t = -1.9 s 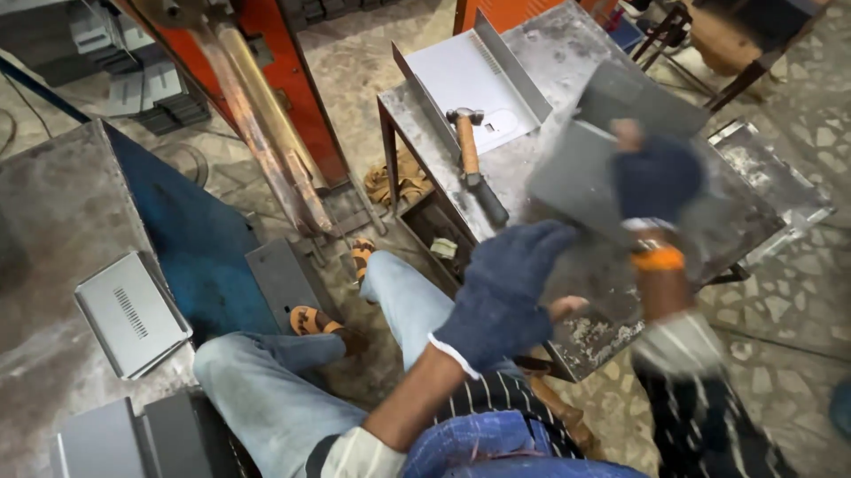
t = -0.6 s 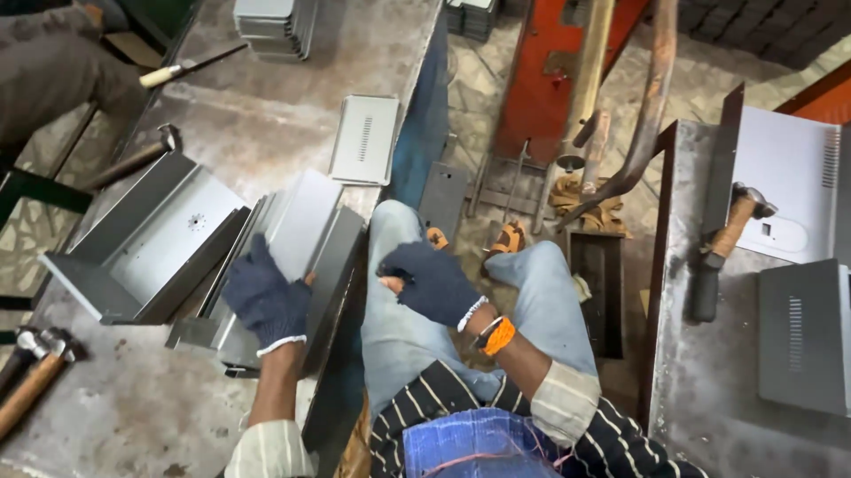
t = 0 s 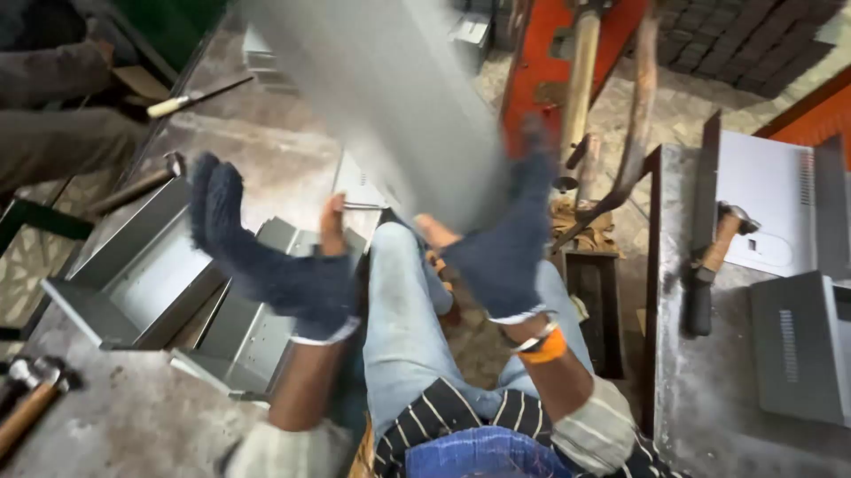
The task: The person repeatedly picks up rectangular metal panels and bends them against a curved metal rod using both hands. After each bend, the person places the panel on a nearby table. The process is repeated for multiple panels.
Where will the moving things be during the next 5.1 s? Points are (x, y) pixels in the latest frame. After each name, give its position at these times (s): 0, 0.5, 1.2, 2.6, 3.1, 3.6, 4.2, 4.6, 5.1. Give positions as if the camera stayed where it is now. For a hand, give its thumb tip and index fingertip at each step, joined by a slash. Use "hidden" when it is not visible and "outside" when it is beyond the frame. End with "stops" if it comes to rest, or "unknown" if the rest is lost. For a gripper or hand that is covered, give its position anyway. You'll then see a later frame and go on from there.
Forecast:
gray sheet-metal enclosure: (392, 100) outside (722, 148) (744, 131) (766, 149) (754, 161) outside outside (836, 54)
small vented metal plate: (356, 183) (356, 183) (356, 183) (455, 196) (518, 219) (526, 215) (555, 162) (572, 144) (574, 132)
left hand: (359, 200)/(273, 166) (717, 319)/(696, 302) (512, 217)/(503, 215) (459, 224)/(486, 224) (508, 223)/(532, 241) (531, 231)/(547, 227) (595, 246)/(560, 170) (608, 232)/(569, 149) (605, 219)/(567, 135)
right hand: (429, 215)/(531, 141) (719, 314)/(701, 322) (628, 254)/(643, 235) (623, 249)/(642, 235) (634, 252)/(640, 239) (633, 251)/(649, 238) (660, 186)/(685, 175) (677, 181)/(683, 174) (671, 169)/(676, 162)

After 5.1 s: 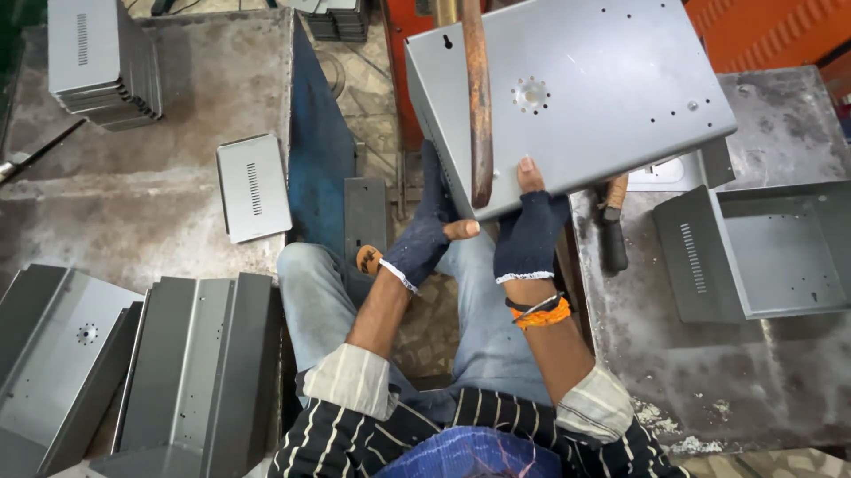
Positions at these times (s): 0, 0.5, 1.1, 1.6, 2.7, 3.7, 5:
gray sheet-metal enclosure: (569, 104) (576, 105) (539, 154) (529, 146) (546, 121) (558, 109) (486, 103)
small vented metal plate: (436, 135) (441, 136) (461, 257) (508, 260) (517, 237) (554, 224) (469, 225)
left hand: (481, 230)/(428, 143) (483, 230)/(438, 150) (381, 232)/(364, 197) (414, 218)/(434, 180) (421, 197)/(443, 173) (474, 216)/(460, 179) (394, 215)/(381, 188)
right hand: (526, 166)/(533, 152) (532, 173)/(540, 159) (564, 231)/(559, 207) (607, 185)/(585, 171) (620, 171)/(594, 167) (641, 136)/(614, 129) (563, 150)/(547, 142)

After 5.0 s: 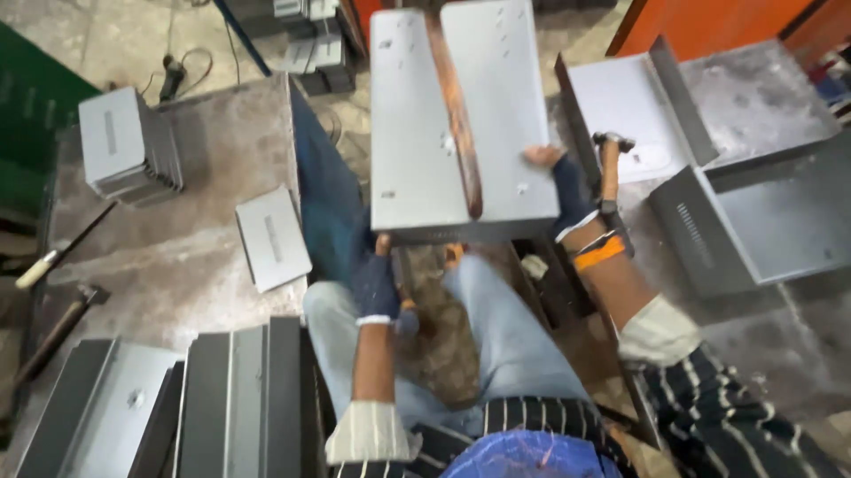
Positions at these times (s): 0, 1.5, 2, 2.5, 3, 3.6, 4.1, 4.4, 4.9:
gray sheet-metal enclosure: (461, 122) (493, 161) (474, 175) (473, 199) (463, 190) (467, 199) (472, 193) (475, 190) (470, 183)
small vented metal plate: (463, 234) (453, 262) (450, 269) (450, 282) (434, 278) (456, 283) (465, 276) (469, 275) (461, 271)
wooden-handled ball-peen hammer: (609, 169) (609, 169) (610, 163) (606, 237) (532, 316) (544, 300) (531, 274) (516, 259) (543, 289)
left hand: (393, 234)/(379, 212) (445, 258)/(423, 230) (430, 268)/(414, 247) (442, 277)/(423, 259) (438, 275)/(417, 258) (441, 272)/(417, 252) (448, 271)/(428, 258) (451, 269)/(425, 254) (451, 269)/(433, 260)
right hand: (539, 153)/(524, 149) (518, 217)/(501, 210) (600, 193)/(618, 179) (595, 249)/(604, 225) (492, 320)/(488, 284) (544, 259)/(532, 247) (513, 243)/(514, 226) (488, 244)/(497, 223) (531, 251)/(519, 261)

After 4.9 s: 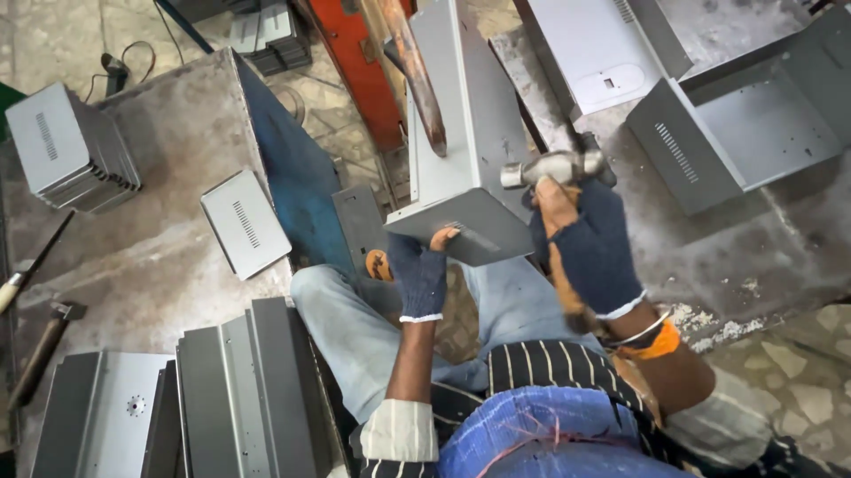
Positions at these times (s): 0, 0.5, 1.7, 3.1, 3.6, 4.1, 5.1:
gray sheet-metal enclosure: (459, 135) (452, 133) (546, 96) (546, 81) (536, 88) (535, 92) (488, 242)
small vented metal plate: (463, 230) (446, 234) (433, 173) (436, 166) (429, 167) (436, 175) (488, 242)
wooden-handled ball-peen hammer: (561, 226) (601, 114) hidden hidden hidden hidden (576, 102)
left hand: (452, 228)/(432, 223) (430, 227)/(399, 205) (444, 179)/(408, 115) (442, 165)/(410, 118) (359, 139)/(409, 124) (365, 150)/(417, 130) (381, 243)/(401, 247)
right hand: (537, 193)/(526, 206) (586, 106)/(591, 110) (473, 82)/(503, 96) (465, 73)/(494, 78) (464, 82)/(490, 85) (466, 87)/(493, 91) (568, 161)/(559, 190)

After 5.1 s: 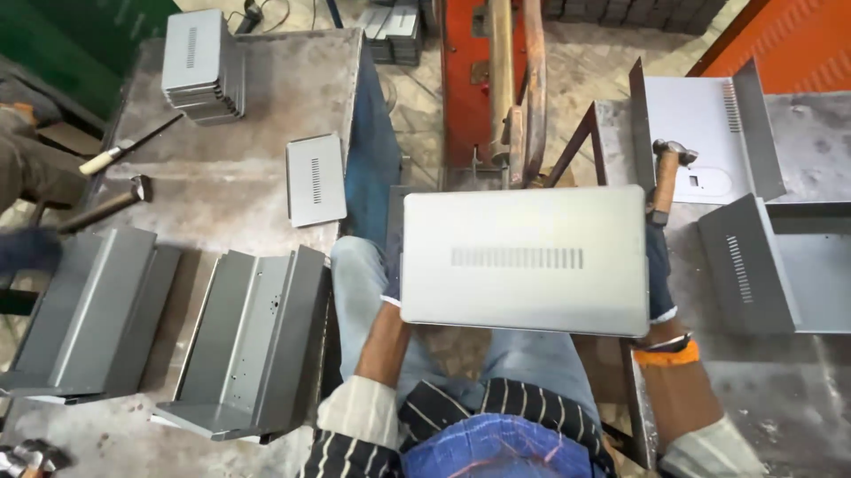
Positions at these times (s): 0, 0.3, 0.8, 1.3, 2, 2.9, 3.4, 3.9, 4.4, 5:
gray sheet-metal enclosure: (524, 259) (457, 184) (469, 8) outside (460, 19) (446, 30) (451, 22) (459, 11) (467, 36) (648, 225)
small vented metal plate: (524, 259) (527, 242) (526, 175) (534, 161) (536, 155) (542, 143) (547, 140) (545, 138) (534, 181) (580, 273)
left hand: (423, 226)/(439, 237) (474, 171)/(450, 200) (495, 121)/(476, 122) (494, 112)/(477, 114) (494, 116)/(479, 113) (504, 100)/(490, 104) (511, 93)/(498, 97) (509, 97)/(494, 103) (503, 129)/(485, 134) (541, 215)/(516, 231)
right hand: (631, 207)/(611, 232) (573, 219)/(568, 182) (516, 191)/(543, 131) (517, 182)/(539, 130) (518, 181)/(536, 130) (546, 137)/(547, 112) (553, 133)/(557, 110) (549, 138)/(550, 120) (534, 183)/(557, 132) (615, 235)/(572, 207)

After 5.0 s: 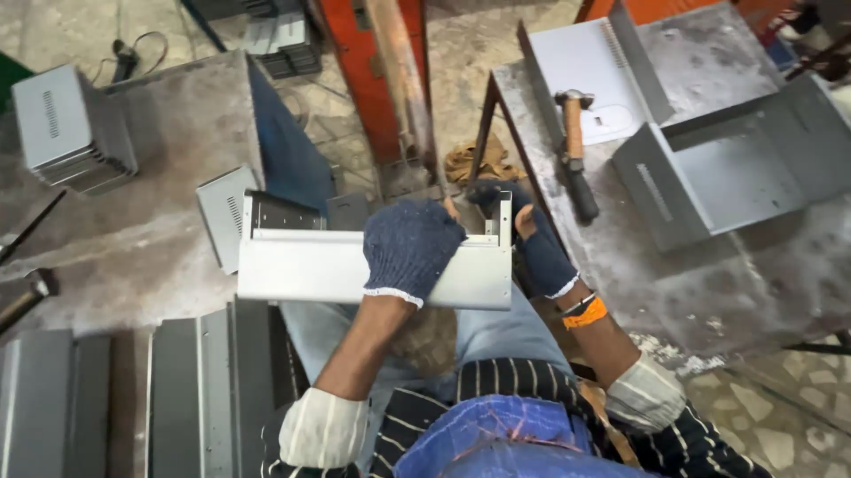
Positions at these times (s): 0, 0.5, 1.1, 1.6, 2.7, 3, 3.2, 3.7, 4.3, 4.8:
gray sheet-metal enclosure: (376, 255) (690, 248) (806, 119) (667, 193) (667, 193) (667, 193) (667, 193) (667, 193) hidden hidden
gray sheet-metal enclosure: (215, 396) (215, 396) (215, 396) (215, 396) (165, 295) (294, 151) (514, 81) (461, 101) (425, 107) (433, 103)
small vented metal plate: (507, 250) (845, 297) (842, 216) hidden hidden hidden hidden hidden hidden hidden
small vented metal plate: (223, 215) (223, 215) (223, 215) (223, 215) (223, 215) (223, 215) (223, 215) (223, 215) (212, 206) (203, 195)
left hand: (455, 205)/(438, 226) (749, 271)/(716, 270) (670, 227)/(643, 231) (453, 220)/(456, 205) (222, 290)/(191, 270) (303, 241)/(265, 255) (487, 213)/(480, 209) (443, 216)/(447, 213) (262, 222)/(234, 209) (229, 215)/(207, 198)
right hand: (526, 206)/(486, 188) outside outside (473, 252)/(462, 237) (313, 308)/(276, 252) (406, 197)/(425, 148) (535, 190)/(536, 197) (467, 199)/(463, 180) (454, 196)/(447, 189) (453, 192)/(446, 180)

